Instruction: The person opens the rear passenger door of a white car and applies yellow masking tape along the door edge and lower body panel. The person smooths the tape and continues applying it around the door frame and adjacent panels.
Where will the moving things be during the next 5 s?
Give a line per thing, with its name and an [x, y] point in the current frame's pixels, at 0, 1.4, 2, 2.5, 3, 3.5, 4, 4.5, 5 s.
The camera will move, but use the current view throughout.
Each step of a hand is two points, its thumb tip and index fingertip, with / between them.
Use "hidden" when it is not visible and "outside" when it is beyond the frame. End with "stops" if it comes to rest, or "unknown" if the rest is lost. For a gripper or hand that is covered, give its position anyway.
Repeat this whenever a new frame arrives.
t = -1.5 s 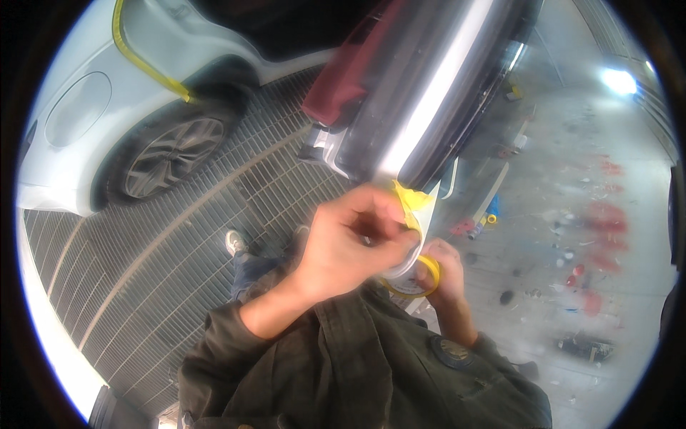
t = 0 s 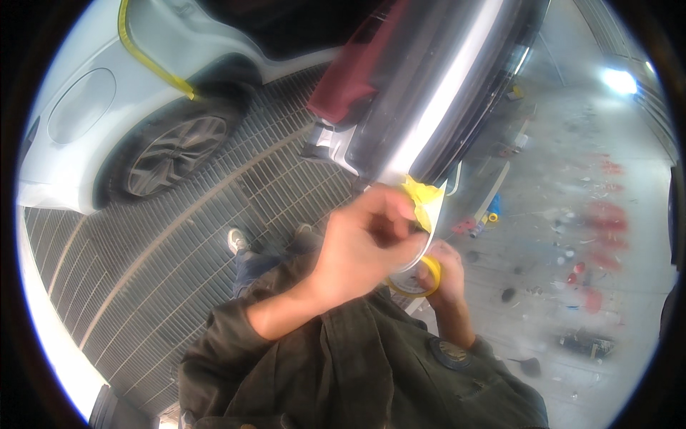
yellow masking tape roll: [415, 277] [297, 209] [279, 178] [273, 77] [249, 61] [226, 53] [220, 37] [281, 7] outside
white rear passenger car door: [434, 102] [325, 17] outside outside outside stops
left hand: [419, 230]/[407, 223] [252, 180]/[240, 180] [138, 31]/[132, 44] [129, 45]/[125, 53] [126, 52]/[122, 57] [126, 59]/[124, 60] [212, 47]/[204, 51] [237, 22]/[232, 24] [165, 8]/[166, 13]
right hand: [436, 249]/[422, 254] [281, 214]/[290, 195] [269, 189]/[276, 176] [271, 81]/[269, 78] [251, 61]/[242, 60] [230, 48]/[223, 46] [222, 42]/[213, 20] [295, 4]/[270, 11] outside

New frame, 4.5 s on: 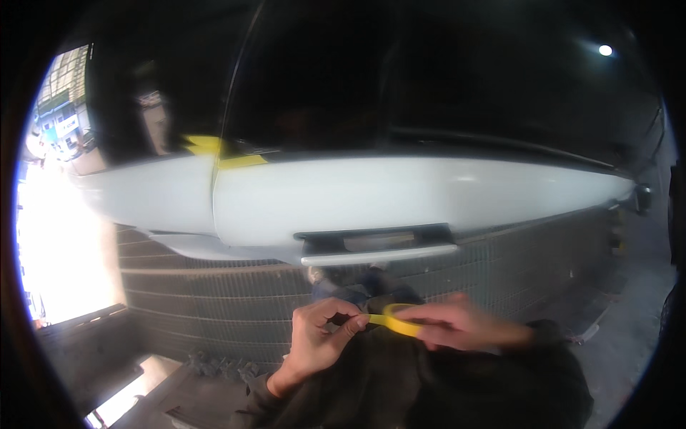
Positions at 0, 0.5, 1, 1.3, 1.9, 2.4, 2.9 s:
yellow masking tape roll: [406, 320] [509, 258] [498, 258] [498, 258] [500, 259] [496, 262] [494, 262]
left hand: [359, 318]/[355, 315] [283, 244]/[285, 247] [285, 238]/[281, 244] [286, 239]/[281, 245] [291, 241]/[289, 246] [292, 244]/[294, 250] [284, 245]/[288, 250]
right hand: [416, 334]/[396, 313] [512, 234]/[508, 252] [508, 216]/[504, 231] [508, 218]/[504, 231] [507, 220]/[502, 232] [505, 222]/[499, 236] [500, 227]/[493, 236]

